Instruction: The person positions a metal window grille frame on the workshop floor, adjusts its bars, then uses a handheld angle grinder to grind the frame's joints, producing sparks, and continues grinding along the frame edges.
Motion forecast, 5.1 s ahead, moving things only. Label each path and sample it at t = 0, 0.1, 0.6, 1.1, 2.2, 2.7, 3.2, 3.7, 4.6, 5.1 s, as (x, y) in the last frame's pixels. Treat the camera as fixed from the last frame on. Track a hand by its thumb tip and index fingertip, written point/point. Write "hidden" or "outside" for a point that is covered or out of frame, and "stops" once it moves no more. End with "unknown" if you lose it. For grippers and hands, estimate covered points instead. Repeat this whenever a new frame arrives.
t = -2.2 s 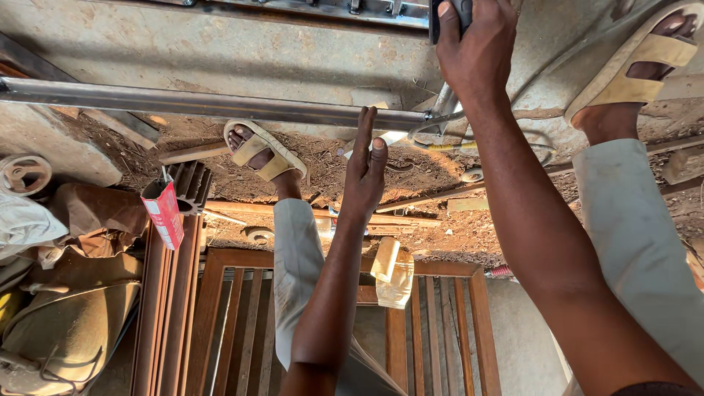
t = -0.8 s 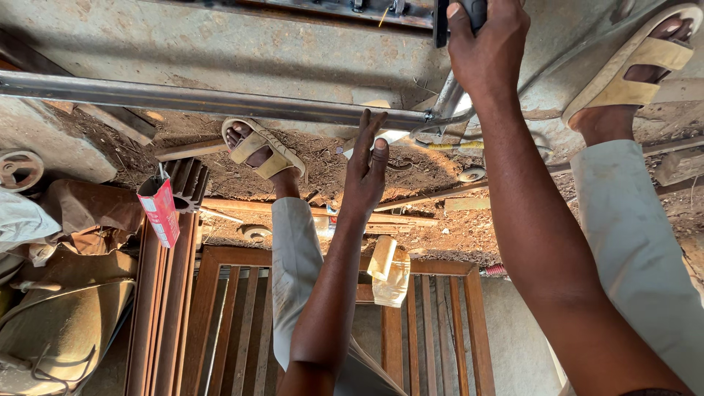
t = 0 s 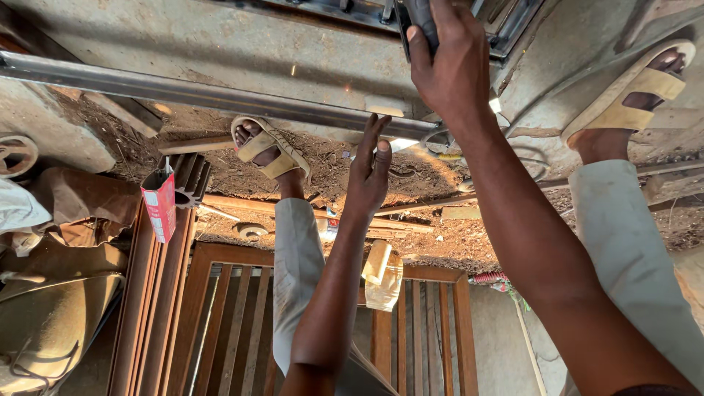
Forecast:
welding electrode holder with black handle: (420, 22) (419, 21) (433, 13) (436, 8) (452, 26) (438, 14) (433, 19) (430, 23) (426, 59) (468, 27)
left hand: (384, 143)/(385, 117) (381, 143)/(383, 117) (373, 139)/(376, 114) (377, 140)/(380, 115) (378, 142)/(380, 118) (379, 142)/(382, 119) (379, 142)/(382, 119) (378, 142)/(380, 118) (412, 158)/(405, 131) (303, 152)/(292, 131)
right hand: (417, 29)/outside (410, 20)/outside outside/(427, 1) outside outside outside/(433, 8) outside/(424, 7) outside/(421, 6) (397, 99)/(446, 43) (469, 47)/(485, 18)

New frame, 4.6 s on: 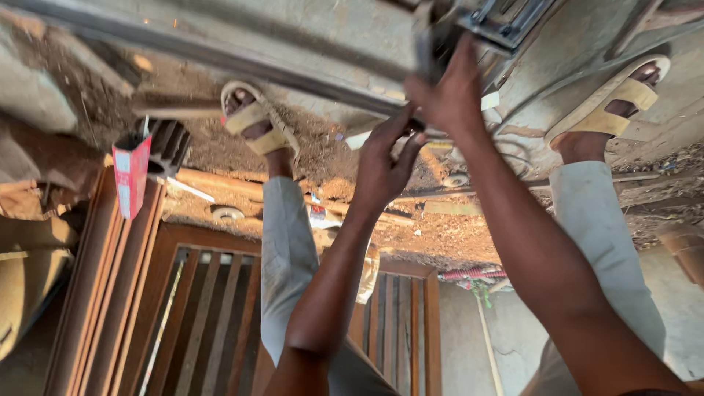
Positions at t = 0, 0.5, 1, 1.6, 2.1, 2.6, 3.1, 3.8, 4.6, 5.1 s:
welding electrode holder with black handle: (440, 38) (486, 10) hidden hidden (584, 52) (450, 173) (545, 157) (667, 147) (628, 139) (577, 126)
thin grey welding rod: (146, 125) (146, 125) (159, 125) (172, 125) (213, 125) (278, 125) (401, 125) (664, 124) (550, 100) (490, 98)
left hand: (420, 136)/(415, 108) (302, 123)/(293, 100) (142, 114)/(129, 112) (168, 132)/(159, 124) unknown
right hand: (407, 76)/(461, 25) (483, 31)/(503, 3) (493, 33)/(525, 8) (502, 69)/(533, 36) (513, 68)/(543, 26) (458, 220)/(441, 186) (572, 200)/(512, 145) (682, 197)/(615, 135) (618, 193)/(593, 141) (564, 176)/(558, 142)

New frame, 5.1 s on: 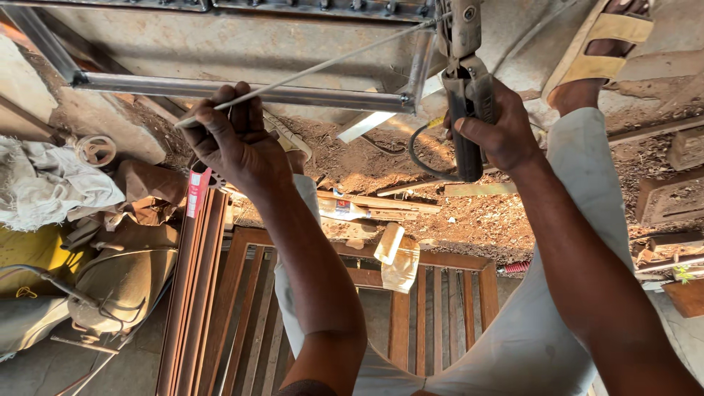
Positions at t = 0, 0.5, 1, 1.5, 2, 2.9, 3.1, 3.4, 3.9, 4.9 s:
welding electrode holder with black handle: (465, 75) (461, 77) (430, 79) (433, 69) (450, 62) (453, 57) (455, 63) (440, 82) (424, 75) (464, 70)
thin grey welding rod: (308, 70) hidden hidden hidden hidden hidden hidden hidden (279, 34) hidden
left hand: (202, 116)/(203, 104) (359, 109)/(345, 79) (411, 114)/(404, 82) (401, 100)/(397, 70) (426, 102)/(415, 70) (437, 101)/(423, 67) (417, 97)/(415, 69) (343, 17)/outside (323, 28)/(321, 17) (434, 109)/(429, 80)
right hand: (464, 123)/(457, 93) (468, 92)/(452, 87) (403, 97)/(437, 68) (398, 76)/(427, 59) (424, 72)/(444, 54) (436, 62)/(447, 49) (434, 61)/(449, 49) (430, 113)/(434, 76) (414, 126)/(428, 90) (432, 84)/(468, 65)

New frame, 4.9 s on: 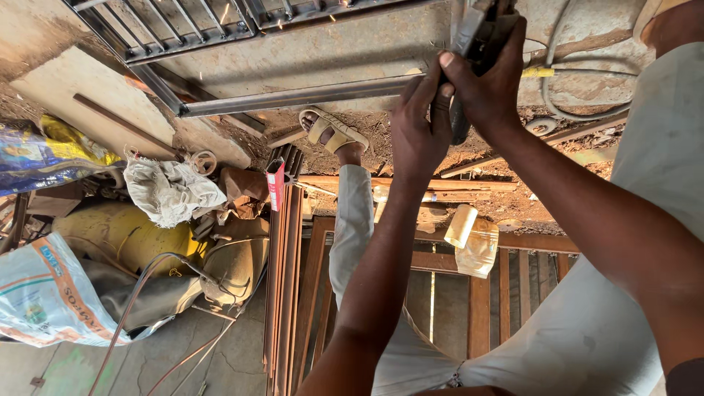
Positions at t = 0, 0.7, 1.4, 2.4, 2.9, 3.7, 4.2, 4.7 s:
welding electrode holder with black handle: (480, 35) (473, 47) (495, 41) (411, 66) (491, 31) (474, 40) (426, 80) (462, 54)
left hand: (446, 84)/(438, 55) (442, 86)/(434, 62) (471, 90)/(460, 58) (417, 118)/(420, 99) (453, 98)/(440, 74) (440, 103)/(429, 77) (417, 132)/(413, 111) (429, 107)/(420, 83)
right hand: (446, 58)/(485, 28) (444, 65)/(474, 43) (493, 27)/(480, 34) (410, 108)/(441, 64) (464, 48)/(480, 33) (438, 69)/(474, 44) (402, 117)/(430, 70) (430, 82)/(468, 39)

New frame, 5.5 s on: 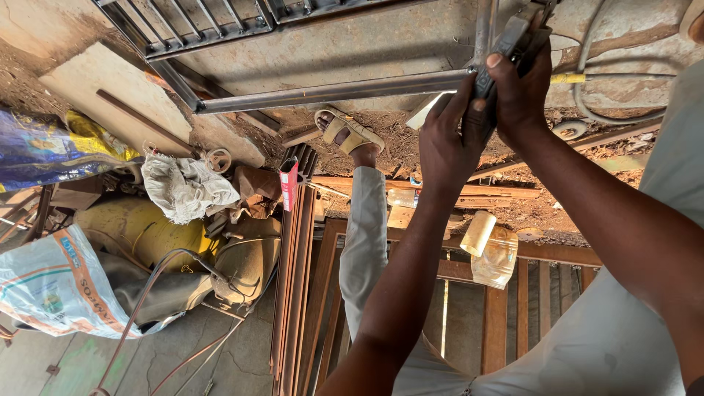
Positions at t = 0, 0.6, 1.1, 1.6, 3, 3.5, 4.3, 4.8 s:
welding electrode holder with black handle: (515, 46) (501, 44) (518, 54) (453, 65) (459, 79) (471, 79) (474, 76) (478, 70)
thin grey welding rod: hidden hidden hidden hidden (444, 11) (456, 8) (468, 6) (473, 3)
left hand: (482, 99)/(470, 74) (473, 93)/(464, 70) (493, 102)/(480, 73) (450, 125)/(442, 102) (418, 137)/(413, 114) (425, 140)/(421, 116) (426, 138)/(423, 113) (430, 138)/(426, 113)
right hand: (496, 61)/(513, 30) (486, 59)/(500, 31) (523, 34)/(517, 35) (440, 105)/(480, 54) (416, 116)/(454, 72) (428, 118)/(466, 74) (433, 114)/(470, 72) (437, 111)/(472, 67)

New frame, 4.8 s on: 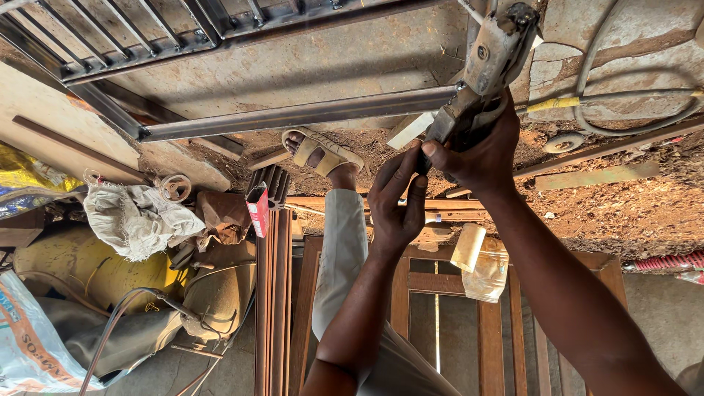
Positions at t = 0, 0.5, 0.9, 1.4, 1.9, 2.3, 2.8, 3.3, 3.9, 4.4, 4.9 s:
welding electrode holder with black handle: (479, 93) (485, 90) (503, 79) (547, 56) (519, 87) (439, 71) (441, 84) (402, 66) (395, 61) stops
left hand: (422, 174)/(416, 146) (431, 176)/(424, 145) (445, 182)/(438, 146) (464, 194)/(453, 143) (455, 197)/(435, 146) (417, 178)/(384, 133) (410, 174)/(383, 137) (380, 162)/(352, 133) (377, 161)/(348, 131) stops
right hand: (430, 145)/(468, 88) (440, 145)/(471, 91) (463, 133)/(491, 79) (539, 73)/(526, 57) (459, 150)/(492, 94) (404, 125)/(433, 73) (403, 137)/(430, 85) (370, 118)/(398, 68) (365, 109)/(390, 61) stops

